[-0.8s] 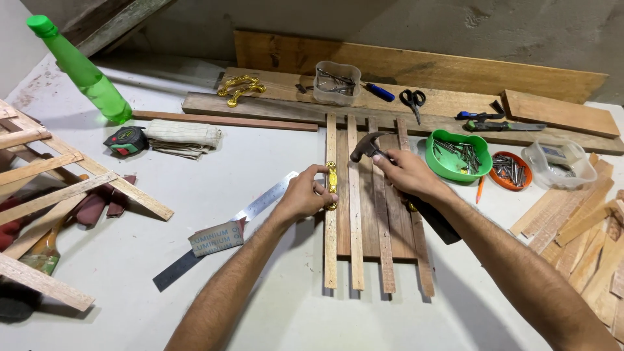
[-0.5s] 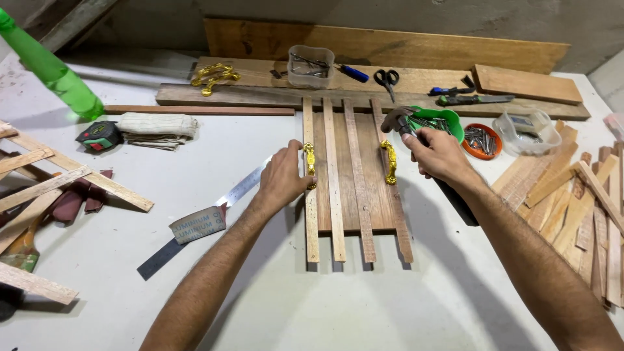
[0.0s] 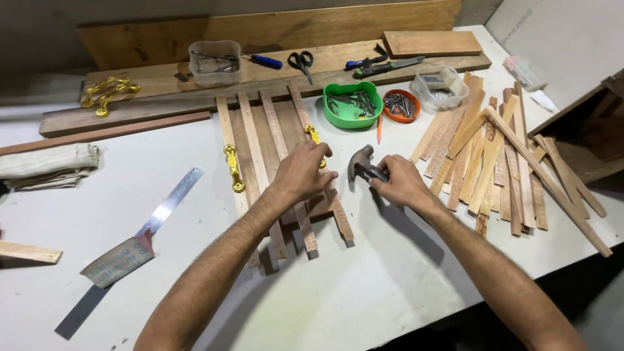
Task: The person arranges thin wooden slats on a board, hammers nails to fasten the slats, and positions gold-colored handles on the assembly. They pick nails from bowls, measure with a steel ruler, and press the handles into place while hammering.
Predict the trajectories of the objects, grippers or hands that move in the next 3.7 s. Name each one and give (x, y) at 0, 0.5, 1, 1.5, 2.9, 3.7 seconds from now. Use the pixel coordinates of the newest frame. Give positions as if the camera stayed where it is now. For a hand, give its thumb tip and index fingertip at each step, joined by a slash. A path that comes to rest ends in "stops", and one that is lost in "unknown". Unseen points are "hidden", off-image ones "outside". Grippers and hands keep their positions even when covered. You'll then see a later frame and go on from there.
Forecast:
claw hammer with black handle: (392, 189) (319, 190) stops
left hand: (336, 177)/(326, 158) (324, 166)/(314, 140) (218, 131)/(187, 98) (221, 134)/(197, 104) (214, 129)/(187, 101) (204, 123)/(179, 97)
right hand: (375, 182)/(383, 175) (357, 139)/(367, 123) (256, 133)/(268, 89) (255, 139)/(262, 92) (258, 141)/(264, 98) (260, 143)/(262, 97)

